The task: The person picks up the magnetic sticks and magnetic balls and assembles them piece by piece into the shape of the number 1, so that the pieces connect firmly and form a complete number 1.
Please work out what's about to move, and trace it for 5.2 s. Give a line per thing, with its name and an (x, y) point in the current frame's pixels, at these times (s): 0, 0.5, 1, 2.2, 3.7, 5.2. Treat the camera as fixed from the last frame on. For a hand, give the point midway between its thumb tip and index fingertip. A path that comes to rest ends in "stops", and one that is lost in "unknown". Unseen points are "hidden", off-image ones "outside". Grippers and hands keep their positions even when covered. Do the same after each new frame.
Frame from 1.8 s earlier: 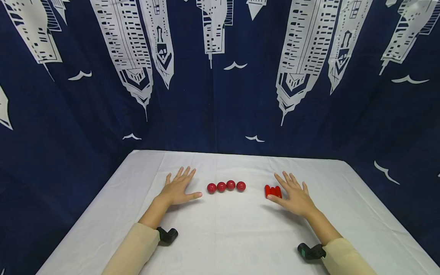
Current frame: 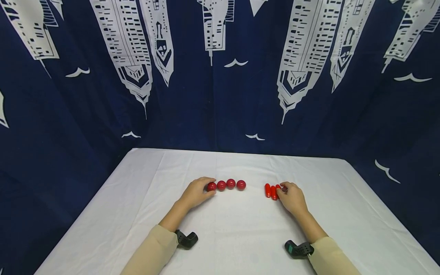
dark red magnetic ball: (212, 186) (212, 186) (213, 184) (221, 180) (228, 182) (228, 187)
bright red magnetic stick: (279, 189) (281, 188) (281, 187) (261, 192) (235, 200) (230, 199)
left hand: (220, 186) (219, 186) (221, 184) (229, 181) (234, 183) (232, 194)
right hand: (285, 187) (286, 189) (286, 188) (266, 189) (239, 197) (235, 198)

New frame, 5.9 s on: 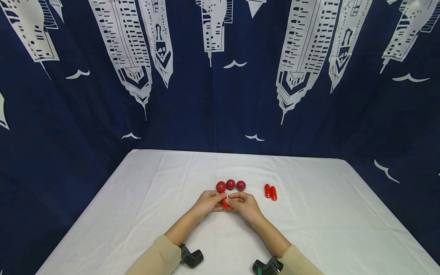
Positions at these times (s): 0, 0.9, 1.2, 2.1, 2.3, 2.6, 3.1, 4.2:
dark red magnetic ball: (221, 186) (209, 182) stops
bright red magnetic stick: (225, 200) (213, 194) stops
left hand: (230, 197) (220, 192) stops
right hand: (232, 198) (234, 192) (234, 187) (226, 180) (225, 182) (225, 185) (224, 186) (224, 189)

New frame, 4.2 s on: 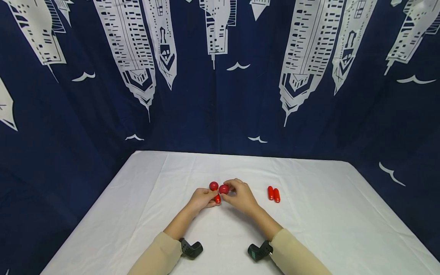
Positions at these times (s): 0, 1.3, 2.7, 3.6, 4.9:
dark red magnetic ball: (224, 189) (225, 202) stops
right hand: (227, 190) (229, 204) (226, 202) (227, 201) (281, 185)

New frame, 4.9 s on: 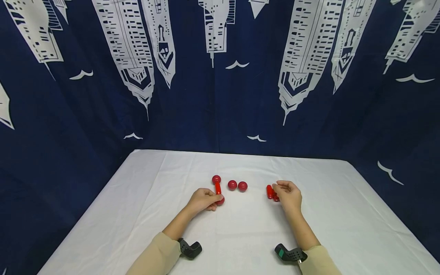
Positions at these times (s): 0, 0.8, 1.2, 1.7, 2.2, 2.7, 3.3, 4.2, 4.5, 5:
bright red magnetic stick: (276, 196) (276, 192) (278, 193) (277, 190) (263, 189) (257, 193) (244, 198) (232, 210) (229, 212) (225, 212)
right hand: (280, 184) (282, 191) (283, 193) (282, 190) (268, 188) (261, 191) (248, 195) (236, 209) (232, 211) (228, 212)

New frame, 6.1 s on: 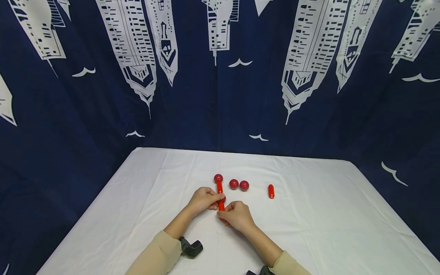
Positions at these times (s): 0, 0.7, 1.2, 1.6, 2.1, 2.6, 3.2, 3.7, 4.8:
dark red magnetic ball: (221, 199) (222, 196) (221, 195) (221, 195) (220, 192) stops
bright red magnetic stick: (222, 209) (222, 205) (225, 206) (223, 205) (221, 204) stops
left hand: (226, 198) (225, 196) (227, 207) (227, 207) (226, 203) (225, 198) stops
right hand: (226, 215) (227, 212) (227, 210) (226, 210) (227, 210) (227, 210) (235, 193) (238, 180) (237, 183)

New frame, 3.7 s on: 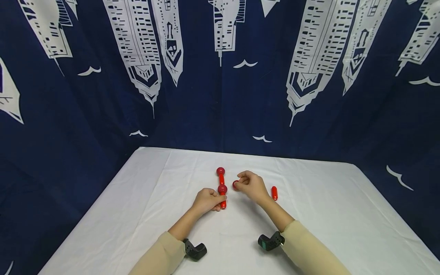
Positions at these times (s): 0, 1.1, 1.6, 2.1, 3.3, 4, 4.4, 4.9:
dark red magnetic ball: (236, 185) (238, 185) (237, 185) (237, 186) (233, 198) (231, 203) (230, 206) (226, 212)
right hand: (242, 181) (240, 185) (239, 185) (240, 186) (236, 197) (235, 205) (234, 207) (230, 214)

